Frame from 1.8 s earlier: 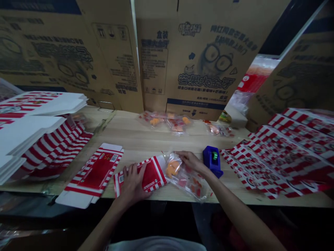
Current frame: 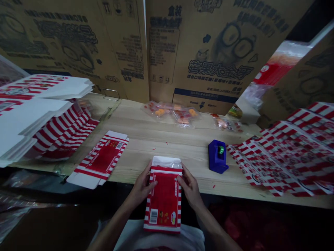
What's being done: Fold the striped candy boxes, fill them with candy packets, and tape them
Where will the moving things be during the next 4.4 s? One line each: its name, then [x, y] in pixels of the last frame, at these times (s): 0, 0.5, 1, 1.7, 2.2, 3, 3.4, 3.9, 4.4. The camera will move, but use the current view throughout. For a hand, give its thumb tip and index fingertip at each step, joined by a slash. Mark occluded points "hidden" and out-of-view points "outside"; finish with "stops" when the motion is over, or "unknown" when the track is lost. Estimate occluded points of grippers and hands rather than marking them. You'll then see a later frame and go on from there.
red and white striped candy box: [164, 197] [163, 206] [160, 208] [160, 209] [160, 209] [164, 205] [163, 204] [164, 207] [169, 215]
left hand: [157, 180]/[153, 160] [156, 178]/[155, 182] [151, 176]/[149, 170] [155, 177]/[154, 178] [156, 182]/[157, 180] [160, 176]/[159, 177] [159, 177]/[156, 177] [161, 178]/[159, 178] [172, 181]/[168, 182]
right hand: [179, 176]/[180, 165] [179, 179]/[177, 183] [172, 178]/[170, 174] [167, 176]/[169, 178] [170, 180]/[168, 180] [230, 163]/[229, 164] [225, 161]/[222, 163] [219, 172]/[217, 176] [173, 184]/[178, 181]

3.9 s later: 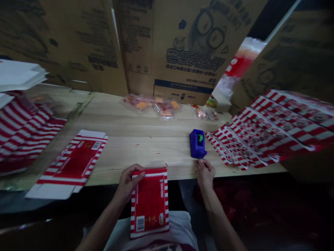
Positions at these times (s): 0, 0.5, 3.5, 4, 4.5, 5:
red and white striped candy box: [150, 201] [155, 207] hidden hidden hidden hidden
red and white striped candy box: [75, 162] [75, 162] [69, 163] [93, 163] [97, 165] [98, 164]
left hand: [145, 173]/[142, 174] [156, 175]/[152, 176] [87, 159]/[65, 142] [107, 169]/[85, 153] [110, 170]/[89, 153] [94, 161]/[86, 154]
right hand: [199, 158]/[197, 162] [157, 177]/[163, 174] unknown

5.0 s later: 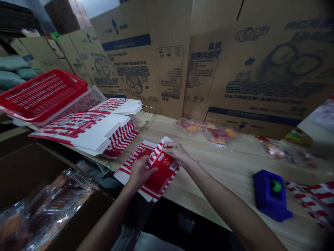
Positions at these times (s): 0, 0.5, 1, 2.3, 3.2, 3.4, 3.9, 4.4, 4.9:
red and white striped candy box: [159, 170] [175, 173] [177, 176] [193, 215] [196, 221] [196, 223] [197, 225] [198, 229] [197, 225]
left hand: [155, 167]/[150, 160] [170, 169]/[168, 166] [170, 169]/[170, 165] [182, 183]/[180, 171] [189, 181]/[190, 180] [190, 185]/[190, 188] [189, 186]/[189, 189] [190, 193]/[193, 194] [187, 189]/[184, 185]
right hand: [161, 151]/[163, 152] [173, 148]/[174, 152] [192, 173]/[184, 164] [208, 203]/[206, 191] [209, 188]/[207, 187] [211, 190]/[207, 190] [209, 193]/[209, 194] [214, 205]/[213, 204] [286, 207]/[286, 206]

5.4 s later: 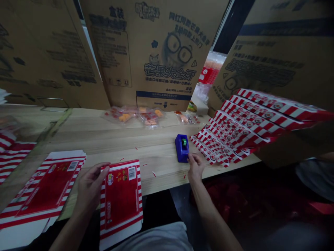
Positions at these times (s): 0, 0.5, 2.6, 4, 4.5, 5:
red and white striped candy box: [121, 201] [110, 218] [121, 176] [113, 188] [117, 187] [121, 178]
clear candy packet: hidden hidden [141, 111] [151, 168] [146, 173] [137, 155]
left hand: [110, 169]/[109, 164] [129, 172]/[128, 172] [118, 180]/[131, 169] [128, 201]/[121, 170] [129, 201]/[125, 170] [134, 187]/[114, 163]

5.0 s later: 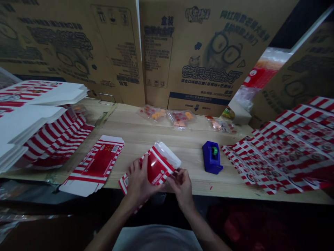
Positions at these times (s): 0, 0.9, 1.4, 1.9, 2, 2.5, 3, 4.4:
red and white striped candy box: [150, 169] [161, 212] [159, 213] [158, 217] [158, 217] [159, 215] [159, 213] [162, 215]
left hand: [159, 181]/[145, 155] [157, 192]/[154, 185] [151, 180]/[146, 174] [149, 185]/[151, 185] [148, 185]/[150, 185] [151, 183]/[151, 186] [156, 185]/[155, 180] [161, 187]/[158, 184]
right hand: [170, 175]/[179, 175] [173, 184]/[173, 186] [171, 179]/[172, 172] [166, 184]/[166, 183] [167, 184]/[166, 183] [168, 181]/[170, 185] [171, 187]/[170, 183] [217, 173]/[213, 176]

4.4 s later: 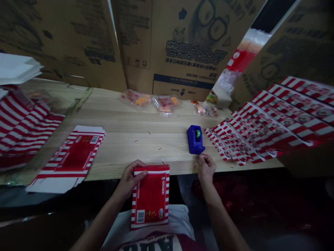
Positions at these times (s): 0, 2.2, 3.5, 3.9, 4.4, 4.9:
red and white striped candy box: [150, 196] [302, 67] outside hidden hidden hidden
red and white striped candy box: [73, 157] [73, 157] [73, 157] [77, 158] [91, 156] [75, 145]
right hand: [201, 154]/[198, 157] outside [178, 147]/[176, 142] [133, 151]/[131, 150] [105, 138]/[104, 137] [104, 126]/[107, 122]

